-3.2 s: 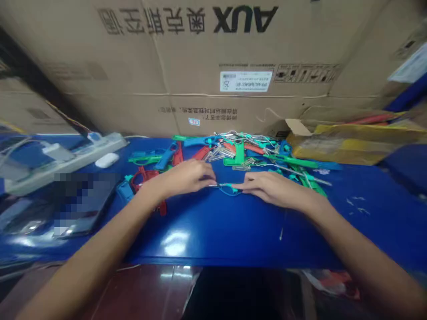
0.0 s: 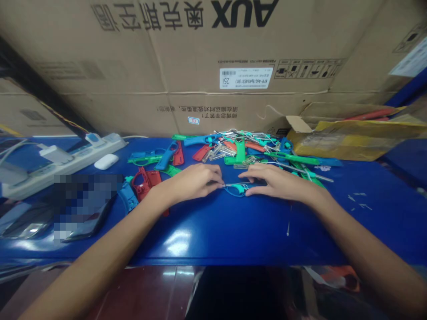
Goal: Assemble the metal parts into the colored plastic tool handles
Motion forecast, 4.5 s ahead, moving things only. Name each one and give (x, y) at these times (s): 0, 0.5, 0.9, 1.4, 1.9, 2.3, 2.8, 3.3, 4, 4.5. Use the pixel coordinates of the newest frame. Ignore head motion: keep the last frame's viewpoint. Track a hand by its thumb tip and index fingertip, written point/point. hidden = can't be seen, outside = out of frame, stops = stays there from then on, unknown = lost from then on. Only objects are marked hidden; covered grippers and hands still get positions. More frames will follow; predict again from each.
right hand: (246, 195)/(236, 180) (243, 191)/(243, 185) (243, 190)/(244, 184) (244, 190)/(244, 184) (244, 189)/(243, 183) (243, 174)/(239, 177) (235, 172)/(235, 172) (236, 177)/(236, 178) (237, 178)/(238, 179) (239, 182)/(241, 180)

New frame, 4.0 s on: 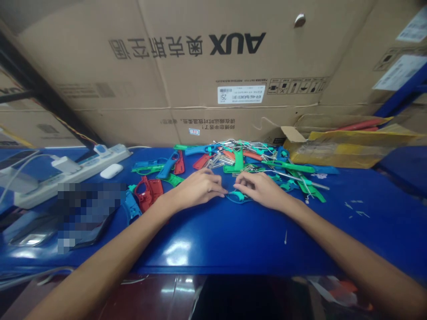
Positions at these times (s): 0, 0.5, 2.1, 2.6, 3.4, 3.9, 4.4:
small clear and metal cylinder: hidden hidden hidden (216, 162) (227, 170) (232, 170) (237, 171)
tiny white fitting: hidden hidden (328, 173) (328, 174) (303, 150) (246, 176) (244, 171)
left hand: (225, 195)/(229, 196) (226, 201)/(228, 191) (243, 174)/(237, 173) (213, 158)/(212, 165) (229, 173)/(228, 170) (234, 173)/(236, 169) (236, 176)/(239, 174)
right hand: (235, 186)/(236, 187) (237, 190)/(239, 188) (323, 171)/(335, 181) (320, 174)/(331, 177) (304, 152)/(307, 152) (247, 176)/(248, 178) (248, 171)/(246, 173)

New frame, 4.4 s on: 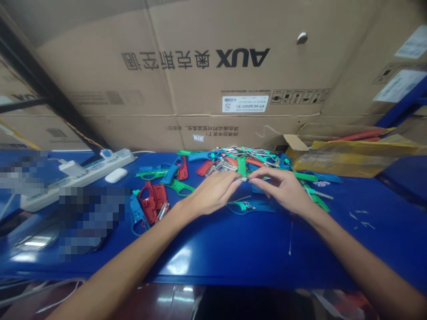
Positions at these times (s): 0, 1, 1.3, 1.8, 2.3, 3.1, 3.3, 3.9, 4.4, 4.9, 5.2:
small clear and metal cylinder: (242, 179) (249, 181) (248, 181) (245, 178) (245, 184) (246, 178) (249, 179) (271, 188) (261, 198) stops
left hand: (241, 183)/(243, 181) (242, 182)/(248, 177) (241, 183)/(248, 177) (240, 183)/(245, 176) (245, 188)/(242, 195) (244, 179)/(252, 198) (245, 181)/(249, 205) (251, 196)/(250, 195) (248, 196)/(251, 198) (248, 199)/(249, 201) (250, 199)/(249, 200)
right hand: (252, 180)/(250, 181) (255, 180)/(268, 176) (253, 180)/(264, 177) (256, 179)/(254, 166) (248, 184)/(247, 182) (250, 184)/(251, 172) (248, 186)/(247, 177) (267, 193)/(263, 190) (259, 206)/(257, 203) stops

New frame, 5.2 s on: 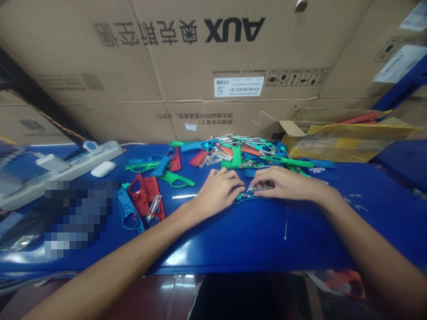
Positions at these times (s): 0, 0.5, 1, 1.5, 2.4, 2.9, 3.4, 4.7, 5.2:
left hand: (245, 188)/(244, 189) (244, 188)/(242, 190) (244, 187)/(242, 190) (243, 188)/(243, 191) (242, 187)/(244, 192) (235, 191)/(234, 188) (236, 207)/(235, 194) (236, 208)/(231, 196) (236, 207)/(231, 196)

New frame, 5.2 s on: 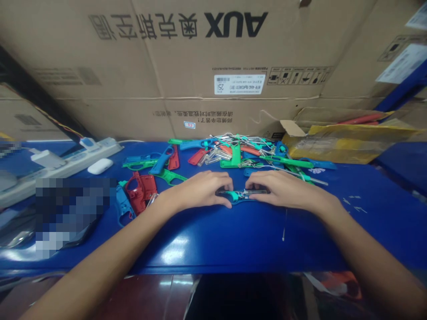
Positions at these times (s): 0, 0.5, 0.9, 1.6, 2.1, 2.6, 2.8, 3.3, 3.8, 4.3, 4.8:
right hand: (251, 196)/(248, 194) (250, 195)/(243, 194) (249, 196)/(240, 198) (248, 195)/(239, 194) (248, 196)/(241, 194) (249, 195)/(243, 196) (248, 194)/(242, 196) (248, 196)/(245, 198) (247, 195)/(240, 195) stops

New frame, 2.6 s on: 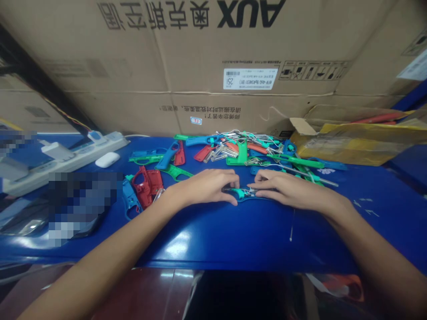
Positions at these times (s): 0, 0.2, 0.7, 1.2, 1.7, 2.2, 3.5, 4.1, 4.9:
blue plastic handle cover: (257, 171) (257, 171) (257, 171) (257, 171) (257, 171) (257, 171) (264, 172) (264, 154) (257, 184)
left hand: (240, 204)/(235, 192) (239, 205)/(235, 192) (239, 204)/(235, 193) (239, 204)/(235, 193) (239, 204)/(235, 193) (240, 204)/(235, 192) (216, 157)/(214, 155) (245, 175)/(244, 159) (239, 196)/(238, 186)
right hand: (256, 193)/(249, 194) (256, 192)/(249, 193) (255, 194)/(251, 196) (255, 192)/(247, 193) (256, 192)/(248, 193) (256, 192)/(250, 191) (260, 177)/(257, 173) (269, 157)/(274, 143) (262, 192)/(258, 181)

